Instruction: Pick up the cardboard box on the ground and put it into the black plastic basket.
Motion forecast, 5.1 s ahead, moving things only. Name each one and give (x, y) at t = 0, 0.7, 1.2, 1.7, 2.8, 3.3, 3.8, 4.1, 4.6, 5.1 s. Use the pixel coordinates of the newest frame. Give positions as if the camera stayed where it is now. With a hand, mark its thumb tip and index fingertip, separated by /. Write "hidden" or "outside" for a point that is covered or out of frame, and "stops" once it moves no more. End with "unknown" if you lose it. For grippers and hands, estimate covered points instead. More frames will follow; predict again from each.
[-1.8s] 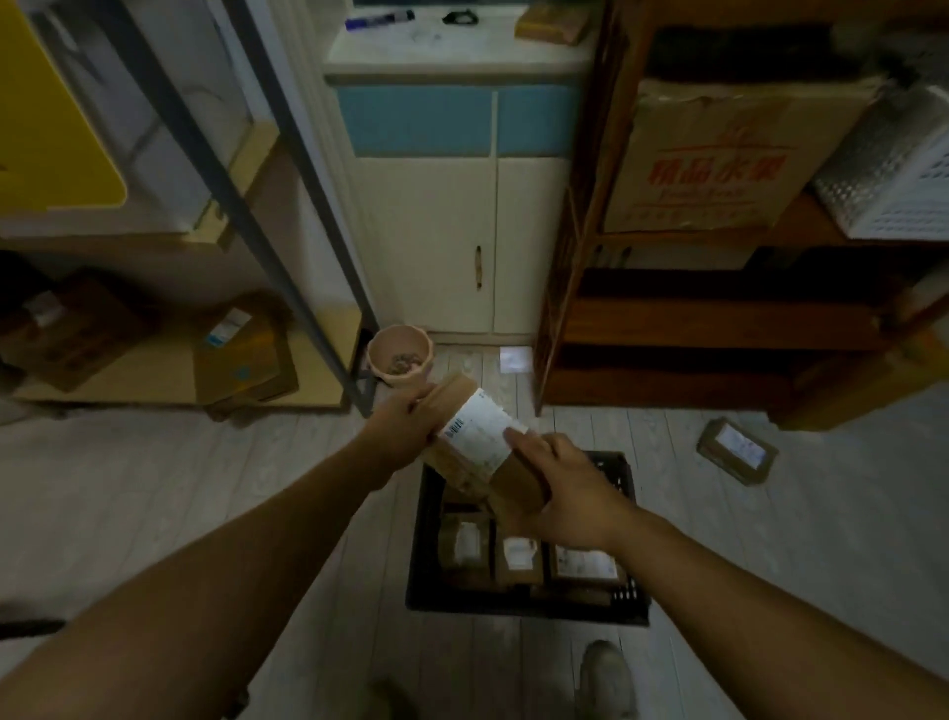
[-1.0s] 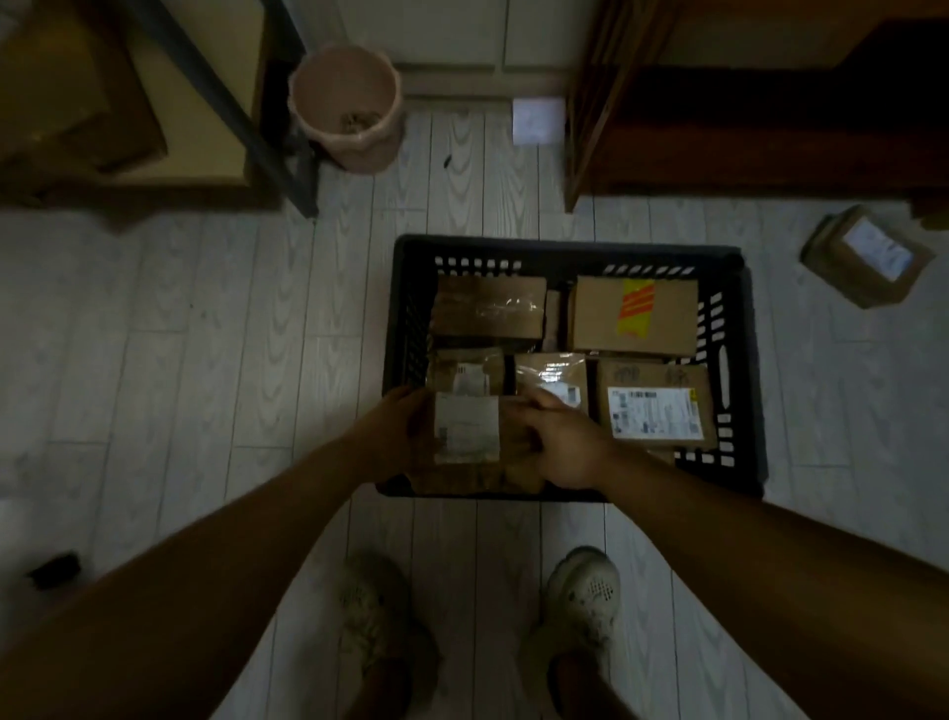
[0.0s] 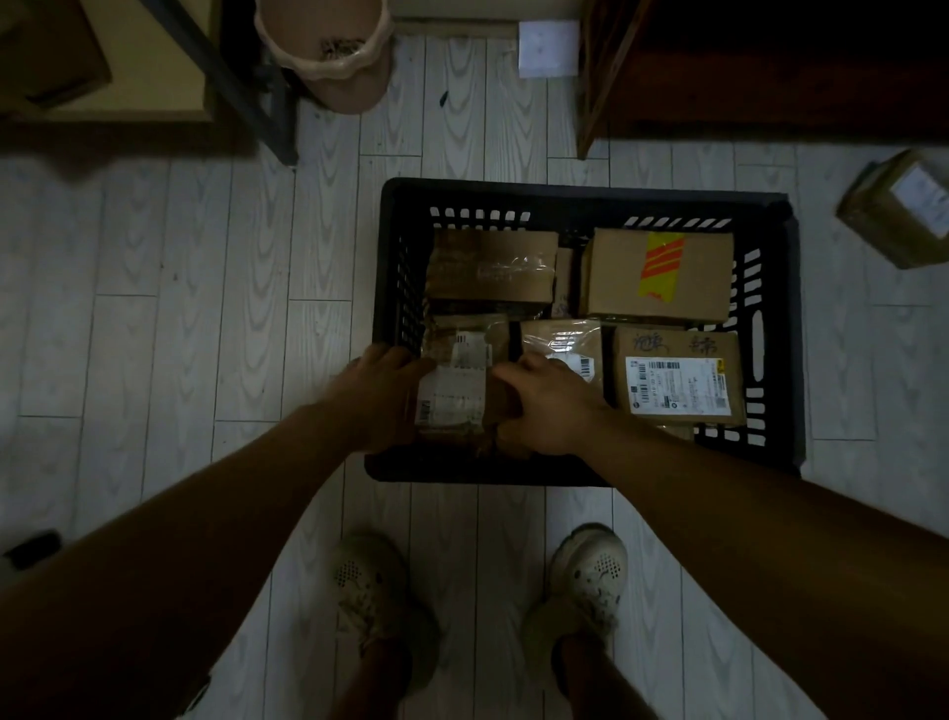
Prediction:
small cardboard box with white label: (457, 401) (453, 408) (453, 403) (458, 412) (465, 419) stops

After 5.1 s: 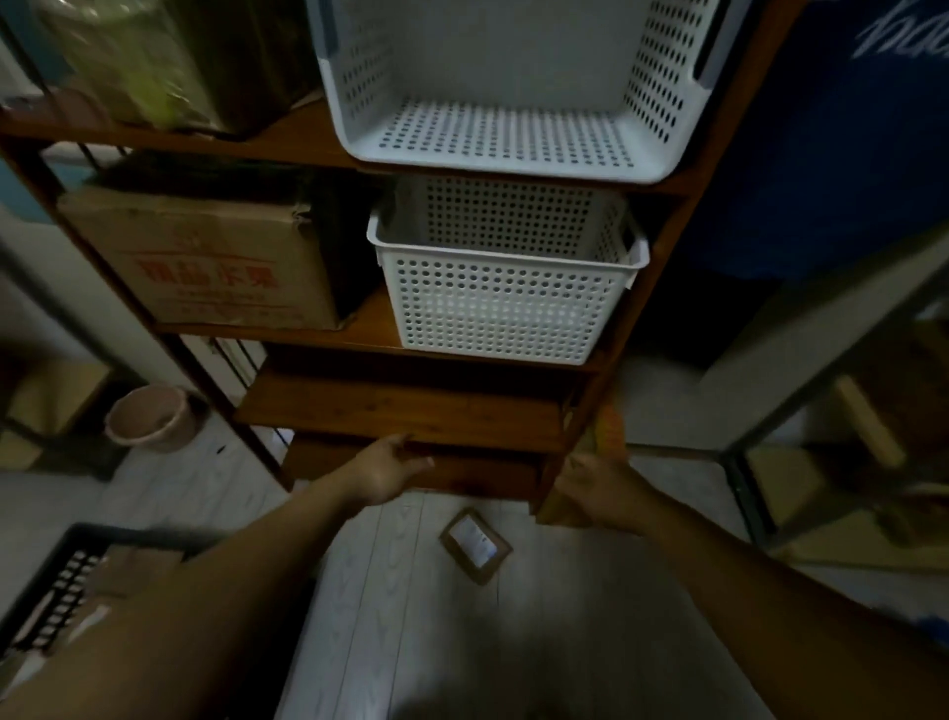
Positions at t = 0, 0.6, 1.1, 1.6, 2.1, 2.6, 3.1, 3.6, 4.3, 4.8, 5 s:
cardboard box with white and blue label: (476, 543) (476, 543) (471, 543) (458, 563) (461, 530) (449, 491) (449, 554) outside outside outside outside
left hand: (436, 458)/(422, 430) (451, 543)/(432, 529) (468, 561)/(448, 552) (452, 575)/(441, 554) (447, 543)/(436, 515) (414, 527)/(394, 467) outside/(273, 574) unknown
right hand: (551, 477)/(558, 475) (507, 534)/(517, 519) (485, 556)/(499, 528) (467, 577)/(474, 561) (471, 547)/(478, 518) (473, 534)/(469, 492) (518, 676)/(528, 543) outside outside outside outside

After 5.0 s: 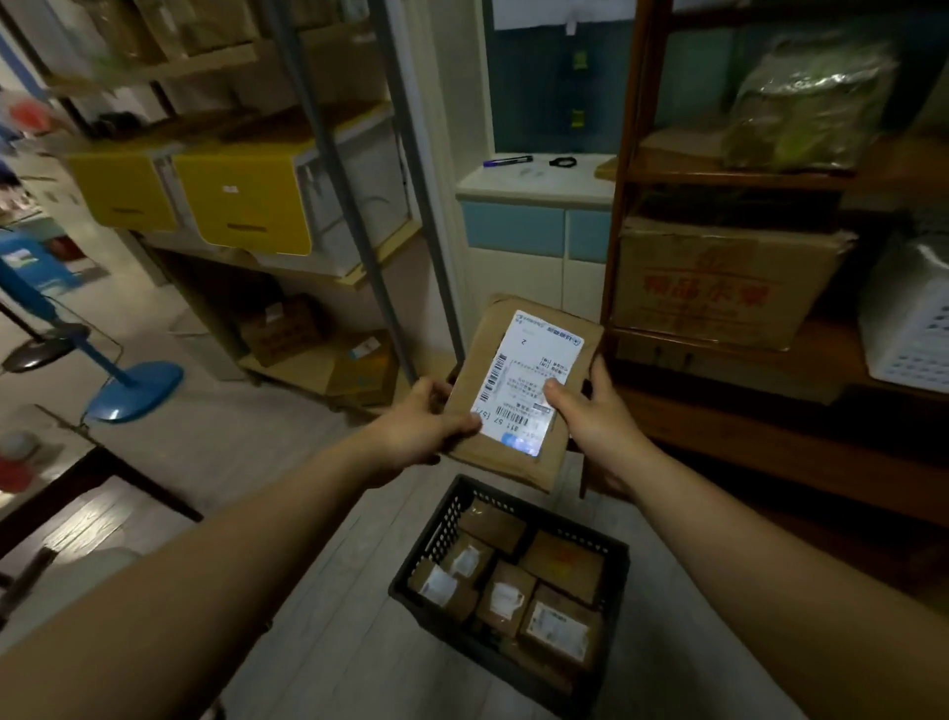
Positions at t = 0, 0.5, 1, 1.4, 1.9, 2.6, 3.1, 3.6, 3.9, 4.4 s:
cardboard box with white and blue label: (522, 390) (450, 371) (449, 450) (457, 519) stops
left hand: (482, 419)/(460, 393) (419, 383)/(424, 347) (427, 464)/(435, 436) (440, 532)/(443, 504) (445, 532)/(450, 499) (432, 528)/(438, 497) (369, 539)/(379, 496) (285, 569)/(309, 502) (276, 610)/(301, 516) outside/(346, 645)
right hand: (543, 382)/(575, 341) (454, 393)/(488, 357) (423, 486)/(471, 445) (438, 544)/(471, 518) (455, 545)/(477, 519) (452, 540)/(478, 518) (439, 569)/(473, 543) (366, 645)/(423, 597) (402, 719)/(475, 657) outside

